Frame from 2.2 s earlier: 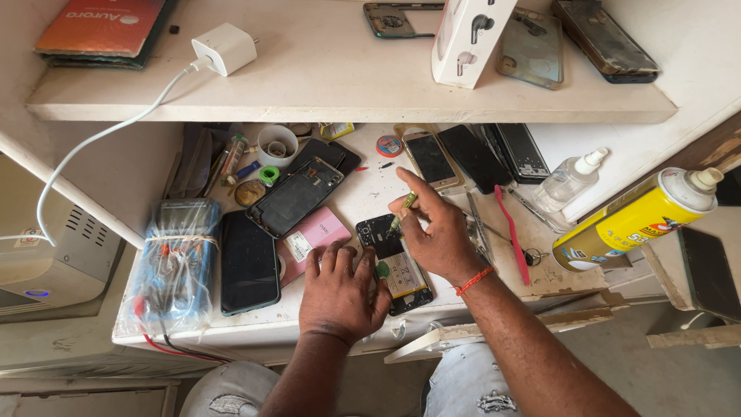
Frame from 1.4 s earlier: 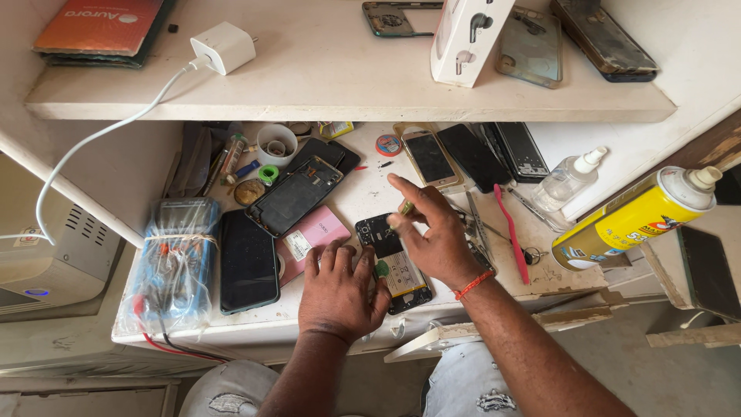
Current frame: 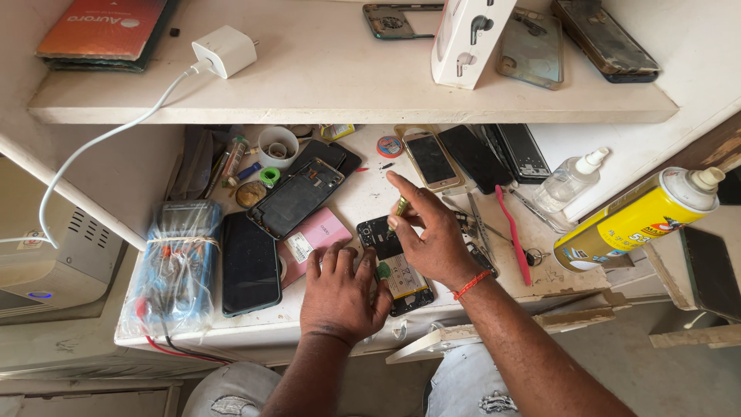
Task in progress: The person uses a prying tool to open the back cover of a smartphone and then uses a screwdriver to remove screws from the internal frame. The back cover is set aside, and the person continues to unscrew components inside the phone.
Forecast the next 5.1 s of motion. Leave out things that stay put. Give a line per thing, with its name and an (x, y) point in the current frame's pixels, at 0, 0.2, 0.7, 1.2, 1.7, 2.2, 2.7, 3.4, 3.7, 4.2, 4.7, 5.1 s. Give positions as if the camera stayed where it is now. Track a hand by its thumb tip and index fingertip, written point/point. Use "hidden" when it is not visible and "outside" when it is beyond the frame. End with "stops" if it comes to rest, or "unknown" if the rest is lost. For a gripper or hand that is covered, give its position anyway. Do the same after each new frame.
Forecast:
small yellow-green screwdriver: (398, 211) (399, 210) (400, 212) (402, 213) (401, 209) (398, 210) (401, 210) (402, 210) (402, 208) (404, 205) (401, 200) (392, 196)
right hand: (392, 221)/(390, 173) (389, 221)/(389, 175) (397, 215)/(395, 171) (397, 219)/(396, 174) (400, 213)/(396, 172) (397, 217)/(389, 175) (395, 219)/(397, 172) (401, 213)/(401, 171) (397, 215)/(395, 176) (399, 211)/(403, 167) (397, 200)/(405, 161) (390, 196)/(393, 158)

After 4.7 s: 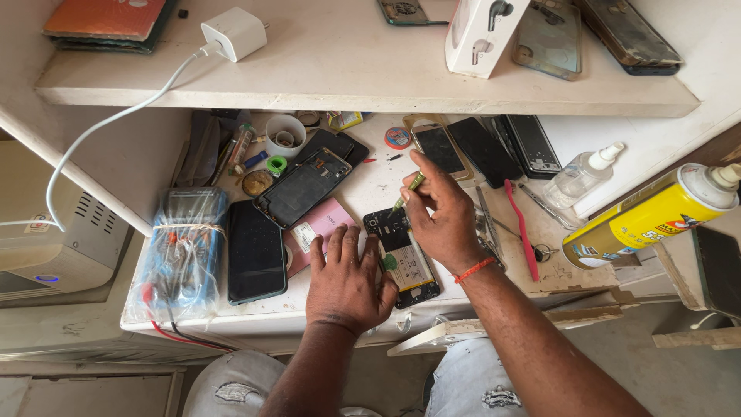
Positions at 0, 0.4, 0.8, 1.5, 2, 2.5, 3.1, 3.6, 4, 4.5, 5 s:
small yellow-green screwdriver: (408, 192) (399, 189) (400, 189) (389, 191) stops
right hand: (404, 192)/(413, 153) (397, 188)/(401, 150) (398, 190)/(401, 153) (389, 195)/(381, 156) (392, 192)/(387, 151) (381, 204)/(385, 151) (378, 205)/(385, 153) (384, 202)/(384, 151) (380, 203)/(382, 154) (387, 197)/(384, 154) (391, 191)/(385, 152)

